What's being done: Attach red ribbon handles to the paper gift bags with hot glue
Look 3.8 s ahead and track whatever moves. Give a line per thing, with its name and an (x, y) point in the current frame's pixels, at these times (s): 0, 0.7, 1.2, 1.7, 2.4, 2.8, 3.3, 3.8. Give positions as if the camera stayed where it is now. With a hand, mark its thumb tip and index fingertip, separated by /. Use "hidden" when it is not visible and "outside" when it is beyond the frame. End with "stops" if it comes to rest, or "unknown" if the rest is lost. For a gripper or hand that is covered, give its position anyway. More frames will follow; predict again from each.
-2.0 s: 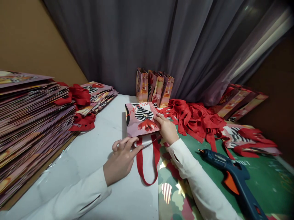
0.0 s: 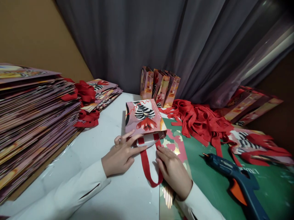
red ribbon handle: (150, 164) (152, 163) (154, 167) (154, 169) (154, 177) (155, 174) stops
blue hot glue gun: (239, 178) (239, 178) (239, 177) (226, 177) (166, 143) (162, 142) (163, 142) (169, 142)
left hand: (128, 156)/(149, 145) (129, 156)/(149, 147) (131, 160)/(151, 153) (131, 161)/(150, 154) (130, 161)/(148, 155) (134, 163)/(147, 155) (133, 164)/(147, 156) (136, 161)/(148, 154)
right hand: (159, 159)/(153, 153) (174, 161)/(170, 152) (235, 191)/(247, 200) (217, 188)/(218, 182) (168, 160)/(164, 150) (167, 157)/(161, 152) (168, 157)/(164, 154) (175, 157)/(172, 154)

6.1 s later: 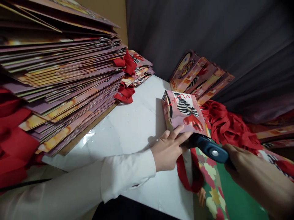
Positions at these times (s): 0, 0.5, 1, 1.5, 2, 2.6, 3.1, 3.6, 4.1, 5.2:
red ribbon handle: (190, 172) (190, 173) (190, 165) (191, 167) (190, 167) (191, 165) (189, 166) (188, 169) stops
blue hot glue gun: (209, 148) (218, 149) (211, 146) (206, 143) (206, 141) (220, 145) (228, 147) (225, 148) (219, 143) (236, 147)
left hand: (177, 154)/(192, 147) (176, 154)/(192, 149) (169, 152)/(186, 149) (166, 149)/(185, 150) (165, 148)/(184, 148) (166, 148)/(185, 148) (169, 150)/(184, 149) (177, 154)/(186, 149) (177, 154)/(191, 146) (177, 153)/(195, 143)
right hand: (232, 159)/(225, 162) (234, 163)/(233, 168) unknown

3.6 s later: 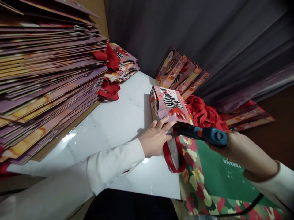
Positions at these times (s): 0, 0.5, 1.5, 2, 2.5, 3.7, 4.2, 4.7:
red ribbon handle: (174, 156) (174, 156) (173, 156) (173, 154) (173, 152) (174, 151) (174, 150) (176, 148)
blue hot glue gun: (202, 134) (197, 131) (210, 132) (216, 133) (198, 131) (210, 135) (215, 133) (230, 158)
left hand: (164, 145)/(171, 139) (164, 145)/(176, 136) (164, 144)/(179, 133) (164, 144)/(171, 139) (162, 142)/(174, 136) (160, 142)/(170, 138) (157, 141)/(170, 138) (166, 134)/(169, 133)

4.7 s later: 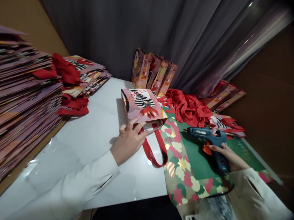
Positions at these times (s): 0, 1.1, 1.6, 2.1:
pink paper gift bag with zebra and red flower print: (144, 106) (148, 110) stops
red ribbon handle: (154, 147) (160, 152) stops
left hand: (144, 135)/(148, 133) (149, 137)/(149, 138) (148, 136)/(149, 137) (147, 135)/(135, 113)
right hand: (207, 146)/(212, 147) (170, 125)/(172, 128) (177, 121)/(175, 127) (165, 129)/(167, 118)

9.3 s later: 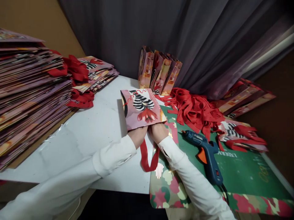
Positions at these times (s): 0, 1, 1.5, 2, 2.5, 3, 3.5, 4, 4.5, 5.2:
pink paper gift bag with zebra and red flower print: (143, 109) (142, 109) (143, 105) (146, 110) (147, 109) (149, 108) (148, 110) (148, 106) (148, 108) (148, 109)
red ribbon handle: (149, 155) (150, 150) (147, 144) (142, 147) (142, 145) (143, 143) (144, 141) (143, 139) (145, 140) (145, 147)
left hand: (144, 127)/(148, 118) (137, 134)/(145, 122) (133, 133)/(145, 120) (141, 130)/(146, 125) (137, 129)/(145, 126) (133, 125)/(138, 122) (132, 125)/(134, 122) (132, 119)/(134, 117) (133, 120)/(134, 121) (143, 128)/(147, 126)
right hand: (150, 126)/(148, 116) (161, 132)/(156, 128) (156, 128)/(153, 121) (150, 130)/(147, 126) (155, 129)/(151, 123) (160, 128)/(155, 122) (162, 127)/(157, 121) (159, 125)/(154, 118) (162, 125)/(157, 121) (152, 128)/(149, 125)

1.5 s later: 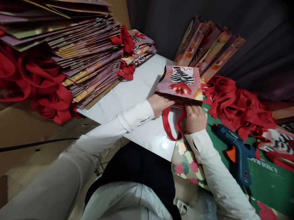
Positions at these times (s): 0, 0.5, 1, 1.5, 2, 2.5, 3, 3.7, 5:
pink paper gift bag with zebra and red flower print: (181, 84) (183, 90) (185, 88) (188, 87) (186, 89) (187, 85) (187, 87) (186, 88) (188, 85)
red ribbon handle: (174, 122) (170, 123) (170, 121) (173, 119) (174, 118) (173, 116) (174, 117) (174, 124) (173, 118)
left hand: (163, 109)/(178, 100) (173, 108)/(177, 105) (171, 105)/(177, 105) (170, 100)/(172, 99) (168, 99)/(168, 99) (170, 94)/(170, 94) (170, 96)/(168, 98) (177, 105)/(180, 105) (171, 97)/(175, 97)
right hand: (187, 110)/(185, 103) (182, 110)/(178, 107) (188, 110)/(183, 104) (193, 110)/(189, 104) (196, 110)/(191, 104) (192, 108)/(188, 101) (195, 108)/(189, 104) (185, 108)/(181, 105) (196, 109)/(189, 104)

